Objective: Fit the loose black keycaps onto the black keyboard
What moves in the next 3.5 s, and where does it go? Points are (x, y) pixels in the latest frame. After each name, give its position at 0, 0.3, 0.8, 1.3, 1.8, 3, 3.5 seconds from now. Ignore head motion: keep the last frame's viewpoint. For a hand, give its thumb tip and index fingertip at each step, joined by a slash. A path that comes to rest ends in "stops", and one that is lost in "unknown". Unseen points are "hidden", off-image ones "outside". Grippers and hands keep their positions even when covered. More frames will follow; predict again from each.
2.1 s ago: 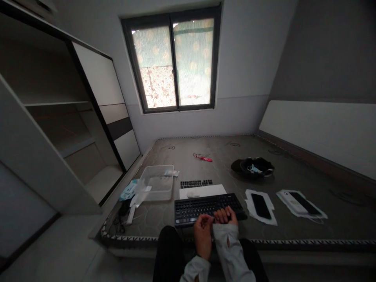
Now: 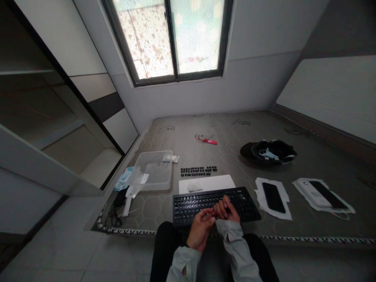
black keycap puller: (227, 209) (227, 206) (218, 214) (229, 210) (220, 215) (224, 218) (223, 214)
left hand: (215, 219)/(211, 211) (215, 222)/(213, 213) (216, 235)/(216, 217) (215, 225)/(211, 218) (207, 216)/(199, 209) (208, 218)/(208, 213) (205, 210)/(208, 205)
right hand: (225, 200)/(226, 208) (217, 205)/(219, 213) (209, 214)/(210, 220) (217, 208)/(218, 216) (210, 212)/(208, 215) (212, 216)/(209, 215) (210, 212)/(209, 207)

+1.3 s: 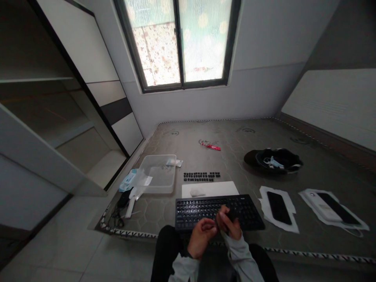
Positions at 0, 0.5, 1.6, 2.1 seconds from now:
black keycap puller: (231, 215) (223, 220) (226, 224) (226, 220)
left hand: (218, 230)/(214, 223) (210, 219)/(202, 212) (211, 222)/(211, 217) (208, 213)/(211, 209)
right hand: (220, 212)/(221, 221) (213, 216)/(211, 219) (214, 220)/(212, 220) (213, 216)/(212, 212)

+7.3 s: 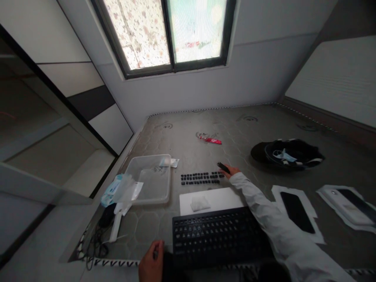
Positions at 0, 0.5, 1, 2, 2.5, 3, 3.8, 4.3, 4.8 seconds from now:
black keycap puller: (224, 168) (283, 209) (275, 218) (267, 212) (261, 208) (248, 219) (250, 232) (246, 233) (258, 242)
left hand: (161, 244)/(163, 245) (168, 245)/(170, 244) (246, 243)/(239, 226) (245, 241)/(240, 227) (245, 241)/(240, 228) (237, 231)/(238, 225) (238, 231)/(240, 228) stops
right hand: (221, 171)/(221, 169) (274, 208)/(268, 217) (268, 214)/(262, 222) (256, 206)/(255, 217) (251, 205)/(252, 214) (238, 217)/(239, 221) (237, 223)/(241, 233) (234, 228)/(239, 236) (245, 231)/(246, 240)

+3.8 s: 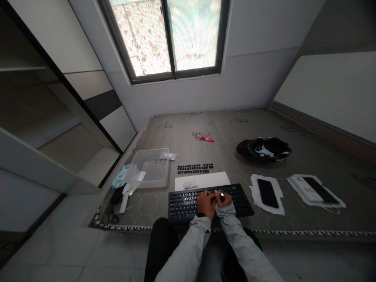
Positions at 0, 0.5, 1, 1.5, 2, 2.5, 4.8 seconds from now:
black keycap puller: (222, 197) (219, 198) (225, 201) (223, 206) (217, 228) (224, 216) hidden
black keycap: hidden hidden (216, 198) (212, 205) (202, 228) (211, 217) hidden
left hand: (215, 199)/(217, 197) (214, 197)/(216, 199) (215, 196)/(217, 197) (208, 207)/(211, 206) (203, 227)/(204, 224) (175, 228)/(180, 228) (168, 216)/(170, 222)
right hand: (213, 191)/(217, 199) (211, 194)/(215, 201) (217, 194)/(218, 202) (217, 205)/(215, 204) (211, 228)/(206, 223) (211, 218)/(212, 212) unknown

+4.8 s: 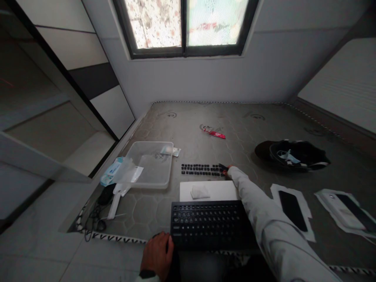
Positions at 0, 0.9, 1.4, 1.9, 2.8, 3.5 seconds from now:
black keycap puller: hidden hidden (238, 162) (316, 216) (283, 226) (271, 219)
left hand: (169, 237)/(171, 242) (169, 236)/(170, 238) (169, 235)/(170, 243) (170, 239)/(169, 244) (168, 244)/(168, 249) (168, 243)/(168, 248)

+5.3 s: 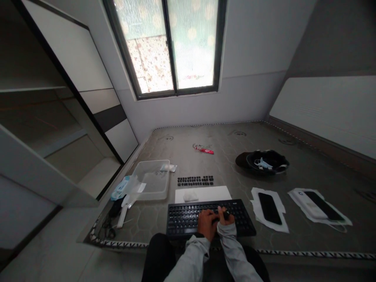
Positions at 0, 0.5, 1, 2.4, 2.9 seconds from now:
black keycap puller: hidden (221, 221) hidden (215, 247) (218, 249)
black keycap: hidden hidden (218, 213) (200, 241) (202, 244)
left hand: (216, 222)/(221, 218) (214, 217)/(218, 218) (214, 216)/(217, 214) (198, 246)/(198, 239) (199, 248)/(199, 243)

